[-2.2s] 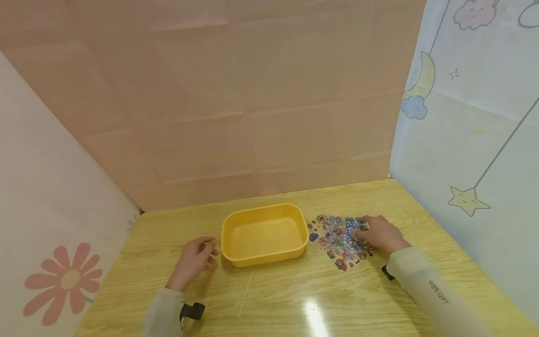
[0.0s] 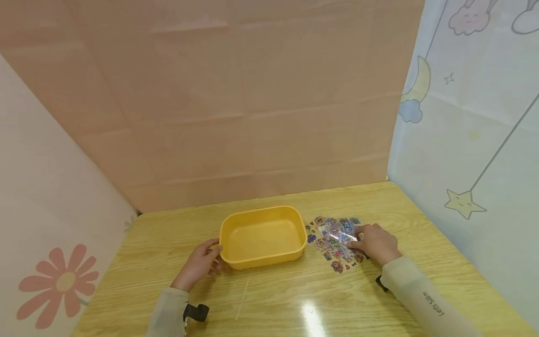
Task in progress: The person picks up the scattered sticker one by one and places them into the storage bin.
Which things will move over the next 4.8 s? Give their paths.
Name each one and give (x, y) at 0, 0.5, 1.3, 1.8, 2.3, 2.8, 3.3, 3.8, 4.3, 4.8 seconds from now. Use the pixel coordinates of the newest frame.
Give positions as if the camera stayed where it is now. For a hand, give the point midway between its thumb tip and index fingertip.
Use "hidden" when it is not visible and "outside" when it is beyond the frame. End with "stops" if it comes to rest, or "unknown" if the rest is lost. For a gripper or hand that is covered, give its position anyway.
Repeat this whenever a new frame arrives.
clear cartoon sticker sheet: (342, 233) (344, 233) (344, 228) (331, 215) (298, 217) (275, 225) (264, 236) (258, 240) (255, 243) (253, 243)
right hand: (358, 245) (364, 235) (371, 221) (354, 209) (320, 213) (292, 218) (281, 229) (276, 233) (276, 230) (288, 218)

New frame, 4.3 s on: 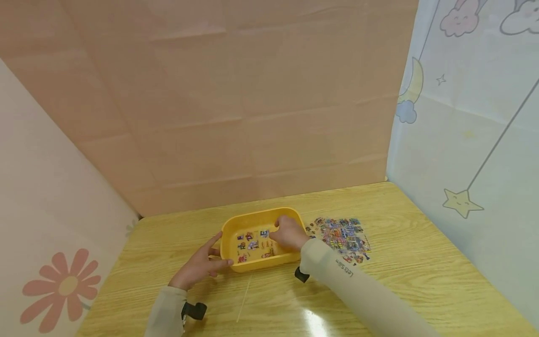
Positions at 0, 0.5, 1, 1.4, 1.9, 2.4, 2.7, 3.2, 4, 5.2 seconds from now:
right hand: (276, 232) (288, 220) (336, 218) (355, 228) (348, 230) (351, 237) (350, 236) (352, 238) (354, 236) (362, 221)

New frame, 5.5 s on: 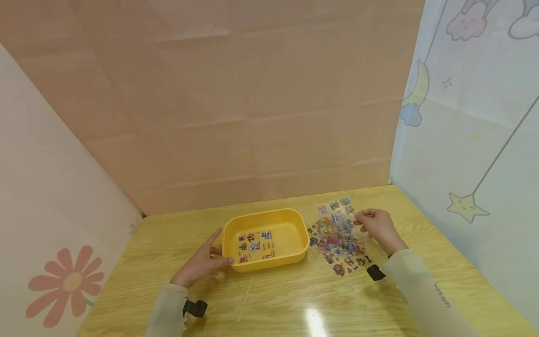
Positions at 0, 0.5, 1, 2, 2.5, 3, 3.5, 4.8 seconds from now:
clear cartoon sticker sheet: (336, 218) (316, 216) (295, 223) (271, 235) (262, 240) (259, 243) stops
right hand: (362, 216) (340, 214) (315, 221) (287, 233) (280, 239) (277, 240) (278, 241) (334, 228)

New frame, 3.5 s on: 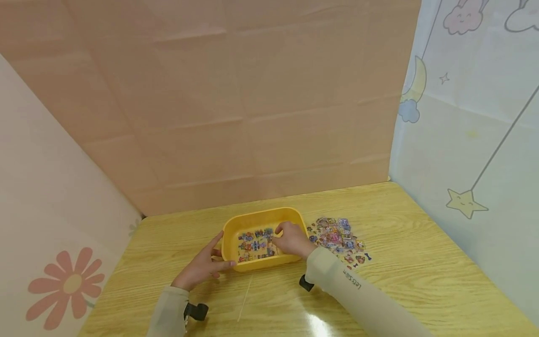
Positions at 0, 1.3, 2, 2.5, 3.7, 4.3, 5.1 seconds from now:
clear cartoon sticker sheet: (335, 232) (335, 232) (334, 232) (335, 232) (335, 231) (335, 231) (335, 217)
right hand: (276, 240) (333, 226) (353, 237) (352, 241) (357, 239) (369, 238) (361, 219)

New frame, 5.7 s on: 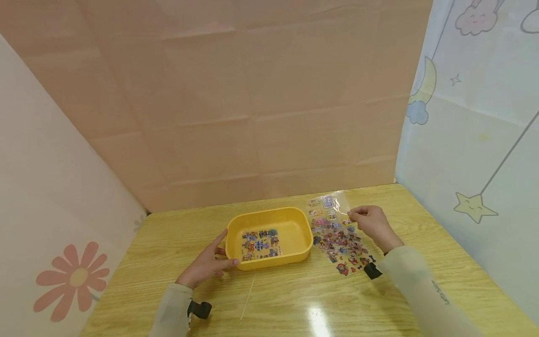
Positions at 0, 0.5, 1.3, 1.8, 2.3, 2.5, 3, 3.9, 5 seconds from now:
clear cartoon sticker sheet: (328, 212) (309, 217) (283, 227) (272, 236) (263, 239) (262, 240) stops
right hand: (355, 215) (334, 215) (304, 223) (290, 231) (282, 234) (282, 237) (280, 240) (300, 222) (354, 241)

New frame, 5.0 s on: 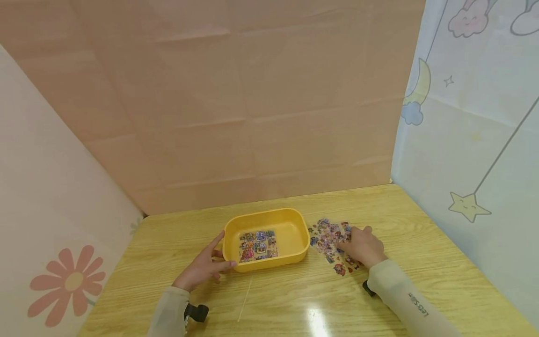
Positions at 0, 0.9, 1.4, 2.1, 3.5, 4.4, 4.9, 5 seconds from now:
clear cartoon sticker sheet: (338, 237) (338, 236) (338, 235) (338, 234) (324, 227) (293, 226) (280, 230) (276, 233)
right hand: (352, 242) (351, 241) (354, 245) (367, 231) (350, 223) (319, 221) (301, 226) (297, 228)

